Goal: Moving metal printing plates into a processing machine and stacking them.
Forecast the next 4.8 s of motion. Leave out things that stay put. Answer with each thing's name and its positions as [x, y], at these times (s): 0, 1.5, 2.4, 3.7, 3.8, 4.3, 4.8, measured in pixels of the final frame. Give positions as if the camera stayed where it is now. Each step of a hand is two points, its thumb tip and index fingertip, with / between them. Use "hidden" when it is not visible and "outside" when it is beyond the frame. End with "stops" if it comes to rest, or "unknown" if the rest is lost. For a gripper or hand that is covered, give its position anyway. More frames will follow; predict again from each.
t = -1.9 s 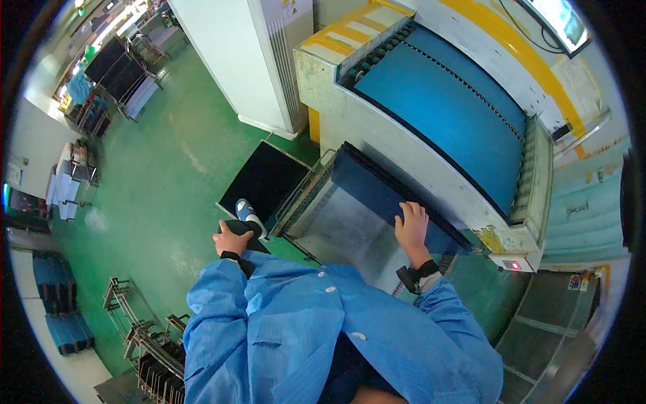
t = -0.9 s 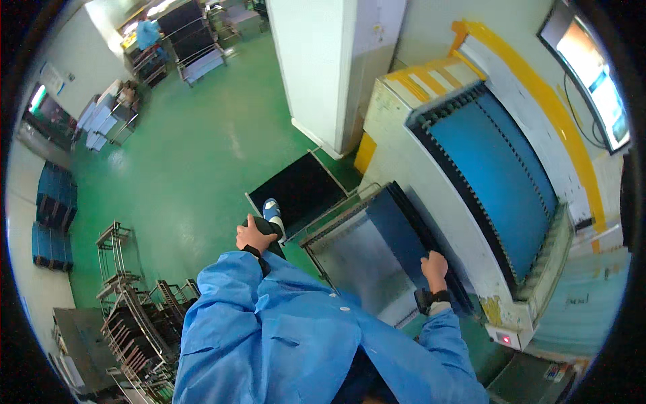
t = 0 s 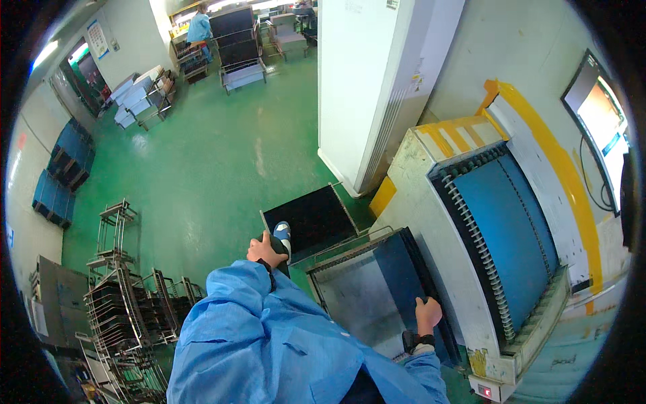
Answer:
blue metal printing plate: [408, 285] [409, 286] [408, 286] [409, 285] [409, 285] [411, 287] [426, 290]
right hand: [418, 299]/[426, 303] [420, 299]/[427, 303] [420, 299]/[428, 302] [420, 299]/[428, 302] [420, 299]/[427, 302] [420, 298]/[427, 299] [447, 301]/[458, 294]

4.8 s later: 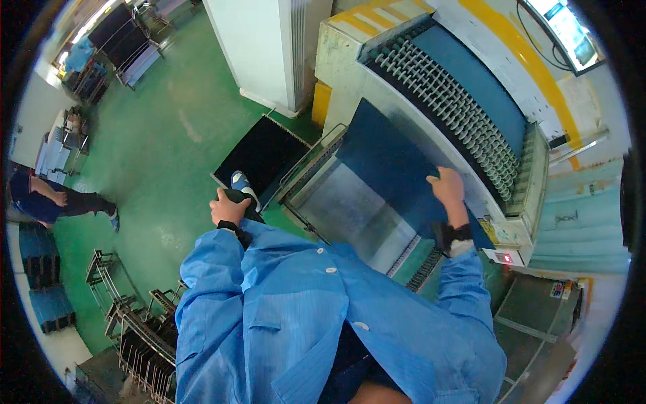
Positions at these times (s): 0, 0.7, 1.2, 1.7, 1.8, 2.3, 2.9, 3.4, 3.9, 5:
blue metal printing plate: [404, 174] [462, 122] [467, 116] [470, 106] [470, 105] [471, 102] [484, 78] stops
right hand: [429, 178]/[437, 169] [481, 182]/[482, 179] [462, 163]/[458, 162] [458, 157]/[447, 161] [458, 155]/[447, 159] [457, 153]/[446, 156] [413, 177]/[416, 175] [404, 186]/[408, 177] [403, 192]/[409, 188] [403, 188]/[408, 187]

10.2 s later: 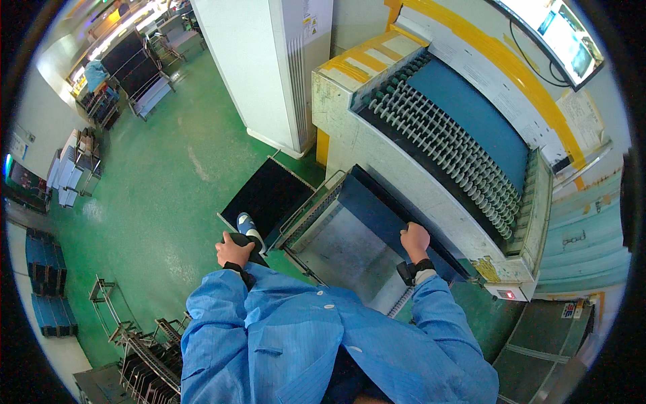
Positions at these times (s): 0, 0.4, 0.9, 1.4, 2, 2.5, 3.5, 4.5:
blue metal printing plate: [392, 217] [392, 217] [392, 217] [392, 218] [400, 224] [461, 187] [464, 157] [470, 142]
right hand: [402, 232]/[408, 231] [403, 232]/[409, 230] [403, 232]/[408, 230] [404, 231]/[409, 230] [407, 227]/[411, 221] [486, 219]/[485, 214] [455, 193]/[446, 197] [417, 209]/[417, 208]

